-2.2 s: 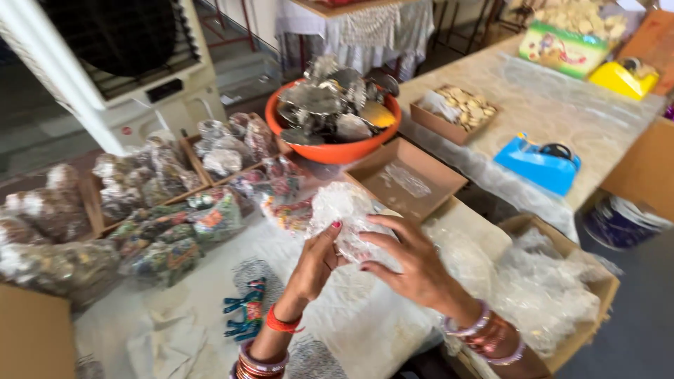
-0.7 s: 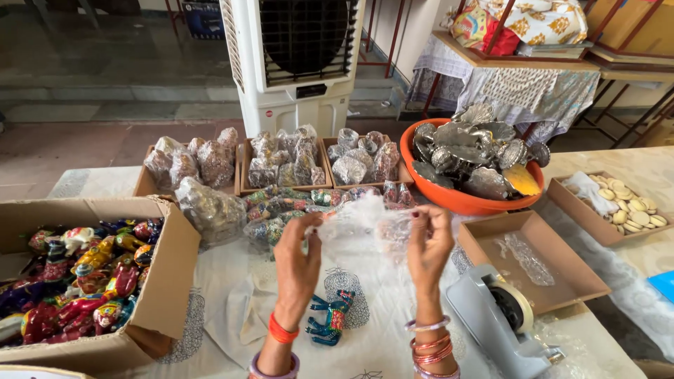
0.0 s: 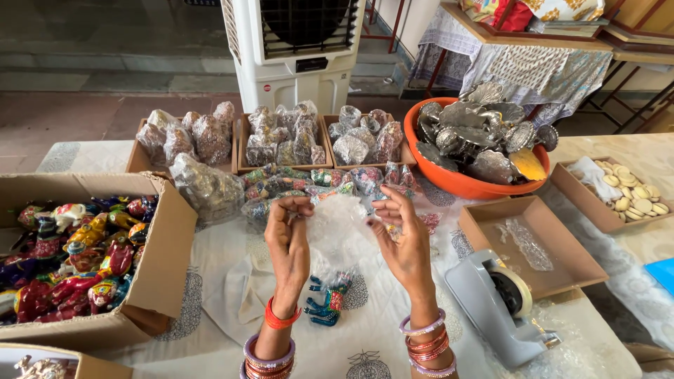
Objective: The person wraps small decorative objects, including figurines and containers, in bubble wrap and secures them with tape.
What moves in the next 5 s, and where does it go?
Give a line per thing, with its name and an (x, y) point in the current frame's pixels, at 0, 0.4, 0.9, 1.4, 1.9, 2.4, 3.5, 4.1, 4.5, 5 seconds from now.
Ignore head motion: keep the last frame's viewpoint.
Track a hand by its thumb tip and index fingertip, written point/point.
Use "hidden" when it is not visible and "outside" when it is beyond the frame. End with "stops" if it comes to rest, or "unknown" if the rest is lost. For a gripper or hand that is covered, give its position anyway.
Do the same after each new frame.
clear bubble wrap sheet: (342, 223) (347, 230) (334, 240) (345, 233) (347, 225) (345, 282) (363, 245) (361, 259) (355, 280) (362, 269)
left hand: (302, 219)/(307, 204) (325, 225)/(320, 203) (313, 218)/(306, 206) (347, 231)/(335, 205) (294, 210)/(292, 207) (285, 207)/(279, 203) (336, 226)/(321, 200) (340, 227)/(338, 226) (320, 221)/(319, 218) (320, 245)/(306, 233)
right hand: (367, 222)/(383, 187) (373, 221)/(378, 202) (356, 229)/(361, 201) (362, 224)/(368, 200) (410, 203)/(417, 192) (376, 231)/(376, 200) (385, 219)/(381, 209) (400, 205)/(398, 195) (425, 206)/(422, 193) (404, 206)/(406, 201)

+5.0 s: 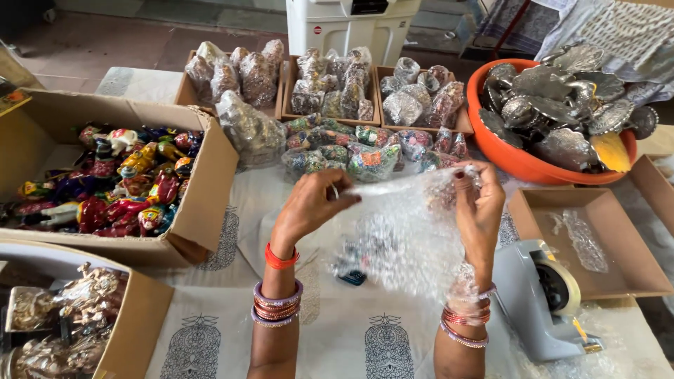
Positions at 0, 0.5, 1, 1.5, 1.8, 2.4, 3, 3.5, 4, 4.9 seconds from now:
clear bubble wrap sheet: (398, 232) (397, 236) (360, 254) (363, 267) (355, 287) (395, 298) (447, 248) (400, 238) (374, 257) (384, 259)
teal painted animal figurine: (360, 259) (360, 259) (360, 259) (360, 259) (360, 259) (360, 259) (360, 259) (360, 259) (360, 259) (370, 247)
left hand: (359, 202)/(346, 187) (359, 180)/(355, 178) (368, 194)/(357, 198) (373, 205)/(367, 188) (370, 212)/(368, 203) (341, 227)/(350, 217) (434, 362)/(383, 231) (361, 240)/(360, 213) (331, 204)/(329, 187) (386, 267)/(381, 249)
right hand: (454, 174)/(458, 169) (454, 202)/(447, 192) (370, 297)/(362, 290) (370, 228)/(382, 207) (370, 233)/(379, 214) (431, 197)/(434, 190) (430, 172)/(437, 170) (434, 175)/(435, 172) (437, 210)/(436, 209) (445, 233)/(448, 229)

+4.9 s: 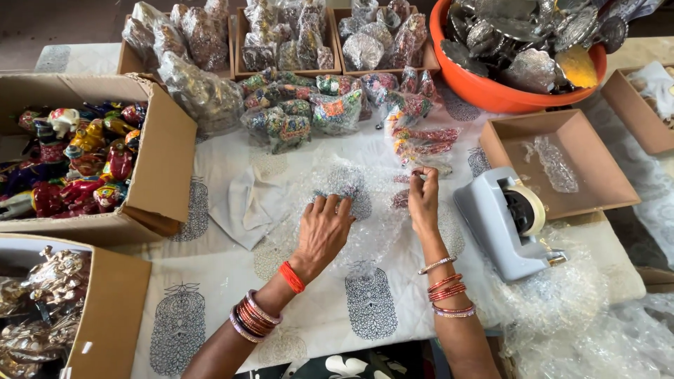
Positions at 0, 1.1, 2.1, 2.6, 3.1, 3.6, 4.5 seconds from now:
clear bubble wrap sheet: (353, 211) (352, 204) (345, 206) (320, 220) (331, 205) (333, 167) (308, 168)
teal painted animal figurine: (335, 200) (324, 196) (335, 211) (327, 218) (332, 207) (298, 178) (306, 193)
left hand: (354, 218)/(346, 201) (318, 210)/(321, 179) (311, 246)/(333, 190) (271, 227)/(285, 208) (331, 239)/(318, 175) (305, 195)/(296, 171) (305, 189)/(310, 186)
right hand: (411, 176)/(414, 172) (402, 187)/(394, 179) (344, 228)/(346, 202) (337, 231)/(336, 204) (346, 221)/(344, 194) (416, 153)/(414, 123) (350, 187)/(355, 183)

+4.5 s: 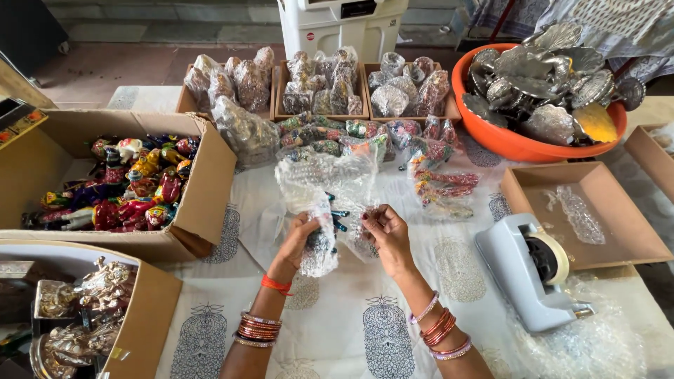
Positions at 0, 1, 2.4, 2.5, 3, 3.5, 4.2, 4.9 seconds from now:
clear bubble wrap sheet: (329, 200) (347, 227) (352, 235) (352, 235) (349, 235) (350, 233) (345, 236) (336, 231)
teal painted animal figurine: (324, 223) (353, 235) (352, 247) (352, 247) (351, 248) (350, 247) (343, 244) (339, 239)
left hand: (324, 220)/(329, 217) (341, 234)/(334, 217) (337, 227)/(343, 220) (336, 226)/(341, 221) (349, 231)/(352, 226) (344, 227)/(346, 228) (323, 219)/(331, 219) (318, 214)/(321, 217)
right hand: (365, 220)/(370, 216) (364, 219)/(361, 220) (358, 229)/(352, 220) (358, 229)/(353, 221) (360, 230)/(363, 221) (363, 227)/(364, 215) (368, 224)/(363, 214) (340, 244)/(354, 224)

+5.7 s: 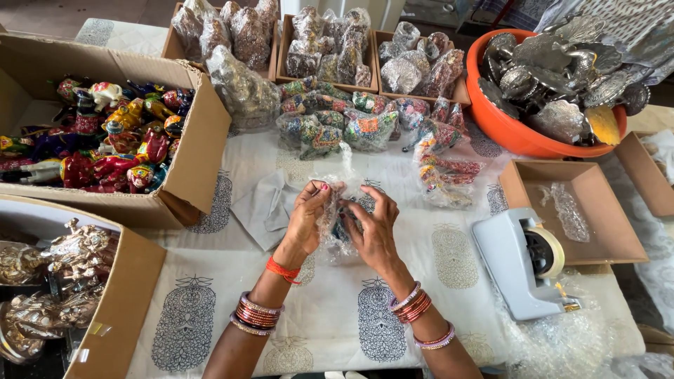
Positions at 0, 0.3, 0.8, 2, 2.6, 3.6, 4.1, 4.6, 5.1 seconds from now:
clear bubble wrap sheet: (337, 208) (343, 200) (337, 201) (340, 202) (354, 193) (354, 195) (326, 184) (333, 176) (337, 184)
teal painted animal figurine: (339, 219) (342, 219) (337, 214) (340, 206) (348, 217) (338, 204) (332, 197) (337, 190) (340, 186)
left hand: (326, 188)/(326, 189) (334, 190)/(332, 191) (320, 185)/(324, 185) (326, 186)/(325, 184) (349, 213)/(363, 193) (358, 213)/(335, 218) (317, 191)/(315, 210) (319, 189)/(325, 204) (344, 208)/(340, 187)
right hand: (346, 218)/(344, 202) (353, 219)/(350, 207) (340, 249)/(342, 232) (339, 256)/(340, 255) (347, 255)/(346, 254) (342, 257)/(349, 261) (348, 240)/(352, 239) (355, 220)/(357, 219) (365, 210)/(362, 221)

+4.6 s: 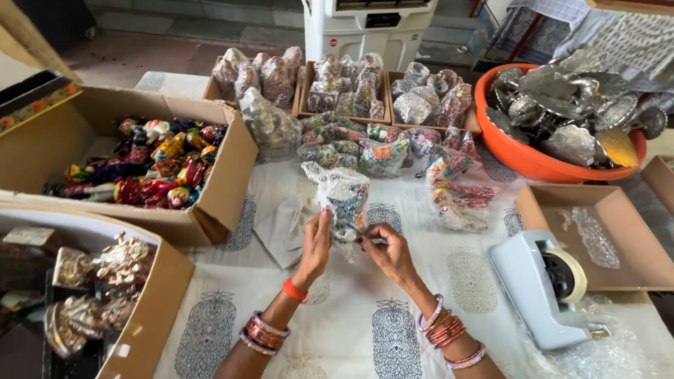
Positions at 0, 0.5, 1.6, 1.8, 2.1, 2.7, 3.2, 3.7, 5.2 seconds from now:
clear bubble wrap sheet: (341, 200) (346, 207) (336, 202) (336, 199) (332, 195) (349, 208) (343, 205) (335, 196) (360, 219)
teal painted animal figurine: (345, 213) (348, 209) (342, 204) (342, 205) (339, 201) (350, 208) (347, 206) (342, 201) (363, 219)
left hand: (328, 211)/(335, 226) (351, 229)/(348, 210) (354, 228)/(346, 210) (355, 229)/(346, 209) (353, 225)/(344, 207) (354, 229)/(351, 211) (354, 226)/(349, 213) (356, 222)/(347, 207) (357, 236)/(360, 219)
right hand: (362, 241)/(364, 240) (373, 232)/(371, 243) (373, 232)/(371, 233) (374, 230)/(371, 231) (376, 231)/(371, 232) (375, 236)/(369, 227) (374, 232)/(375, 228) (379, 227)/(380, 228) (388, 234)/(380, 217)

